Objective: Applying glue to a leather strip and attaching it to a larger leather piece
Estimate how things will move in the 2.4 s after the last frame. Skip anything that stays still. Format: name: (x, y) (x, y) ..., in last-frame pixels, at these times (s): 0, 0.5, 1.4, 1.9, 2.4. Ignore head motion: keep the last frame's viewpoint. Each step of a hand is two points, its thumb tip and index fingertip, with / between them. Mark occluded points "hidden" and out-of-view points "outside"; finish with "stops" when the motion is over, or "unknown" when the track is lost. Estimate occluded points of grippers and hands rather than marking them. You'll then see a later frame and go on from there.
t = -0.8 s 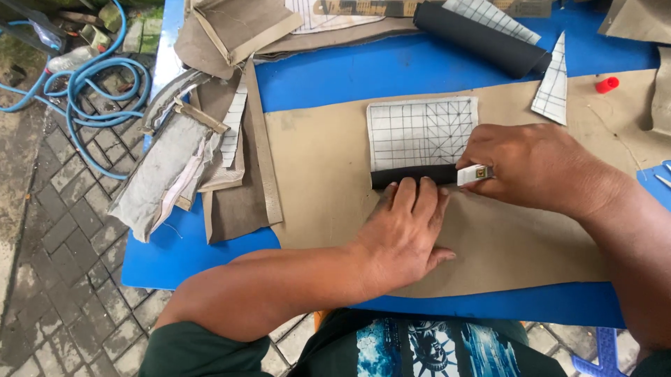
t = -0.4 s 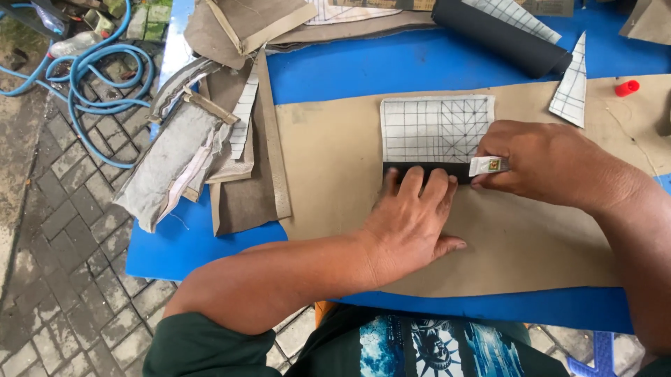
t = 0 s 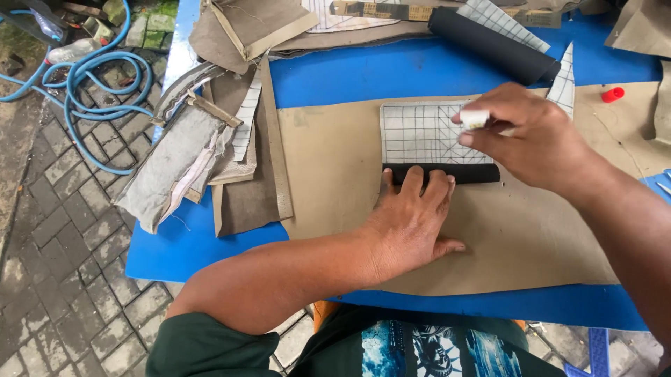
black leather piece with white grid backing: (438, 147) (403, 144) (440, 131) (437, 128) (394, 138)
small white glue tube: (473, 119) (420, 133) (496, 133) (514, 105) (408, 104)
left hand: (463, 249)/(446, 175) (469, 249)/(438, 191) (414, 146)/(429, 136) (458, 213)/(445, 148) (453, 212)/(438, 164)
right hand: (463, 139)/(457, 118) (406, 147)/(409, 143) (479, 149)/(477, 137) (503, 123)/(491, 120) (393, 113)/(394, 96)

